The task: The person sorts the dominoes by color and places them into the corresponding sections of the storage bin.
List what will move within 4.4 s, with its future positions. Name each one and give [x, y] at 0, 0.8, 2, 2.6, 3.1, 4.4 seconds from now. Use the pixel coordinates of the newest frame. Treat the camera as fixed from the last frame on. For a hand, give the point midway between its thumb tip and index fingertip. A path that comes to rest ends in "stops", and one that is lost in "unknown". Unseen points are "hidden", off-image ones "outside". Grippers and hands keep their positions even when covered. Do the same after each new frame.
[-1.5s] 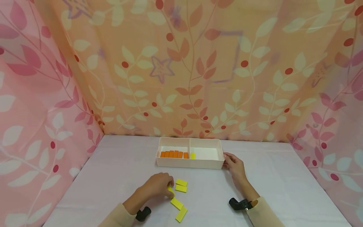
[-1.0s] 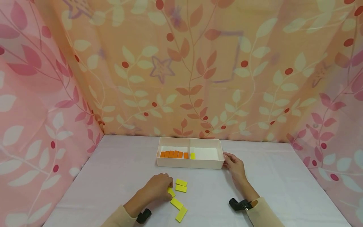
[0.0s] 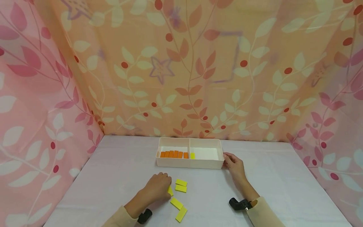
yellow domino: [170, 191] [170, 191] [170, 186] [171, 179] [168, 169] [173, 156]
left hand: [169, 194] [169, 194] [169, 189] [170, 182] [167, 172] [172, 157]

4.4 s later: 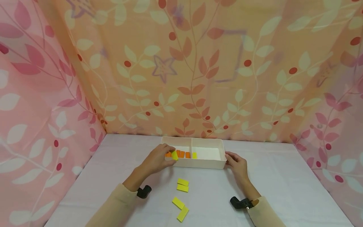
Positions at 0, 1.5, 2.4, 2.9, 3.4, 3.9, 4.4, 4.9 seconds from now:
yellow domino: [175, 155] [182, 148] [195, 150] [200, 151] [201, 152] [201, 154] [200, 156] [200, 156]
left hand: [174, 157] [182, 151] [196, 153] [200, 153] [201, 155] [200, 156] [201, 152] [198, 154]

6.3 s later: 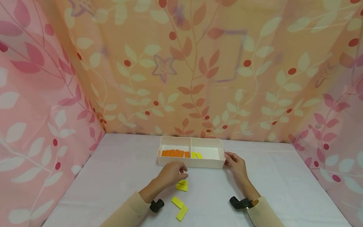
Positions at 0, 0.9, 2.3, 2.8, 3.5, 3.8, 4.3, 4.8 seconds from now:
left hand: [187, 176] [180, 183] [184, 184] [184, 185] [184, 185] [184, 185] [185, 183] [186, 181]

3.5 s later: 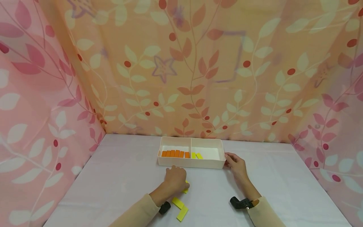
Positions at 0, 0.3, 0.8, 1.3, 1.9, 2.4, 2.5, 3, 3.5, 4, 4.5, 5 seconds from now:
yellow domino: [187, 182] [187, 182] [186, 180] [187, 179] [187, 173] [187, 168] [187, 168] [186, 164] [185, 163] [187, 162] [187, 157] [186, 152]
left hand: [184, 186] [184, 185] [185, 183] [186, 182] [187, 176] [187, 171] [188, 171] [186, 166] [186, 165] [187, 164] [187, 159] [187, 155]

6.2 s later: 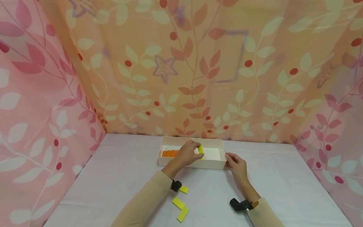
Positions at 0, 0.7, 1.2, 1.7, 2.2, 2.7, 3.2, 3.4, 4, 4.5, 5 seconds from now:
yellow domino: [201, 149] [206, 151] [208, 152] [207, 156] stops
left hand: [202, 151] [207, 153] [207, 156] [207, 152] [204, 153] [199, 162] [191, 176] [187, 181] [184, 188] stops

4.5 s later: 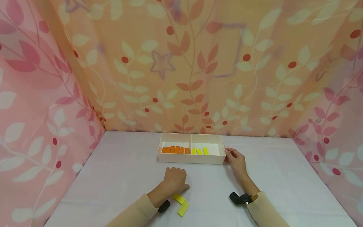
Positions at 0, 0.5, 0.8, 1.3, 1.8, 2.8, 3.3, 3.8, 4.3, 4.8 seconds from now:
yellow domino: [184, 185] [186, 184] [184, 184] [184, 185] [184, 185] [184, 178] [187, 175] [190, 170] [194, 163] [195, 153]
left hand: [184, 186] [183, 186] [182, 187] [182, 188] [182, 187] [184, 181] [188, 177] [192, 172] [196, 166] [197, 154]

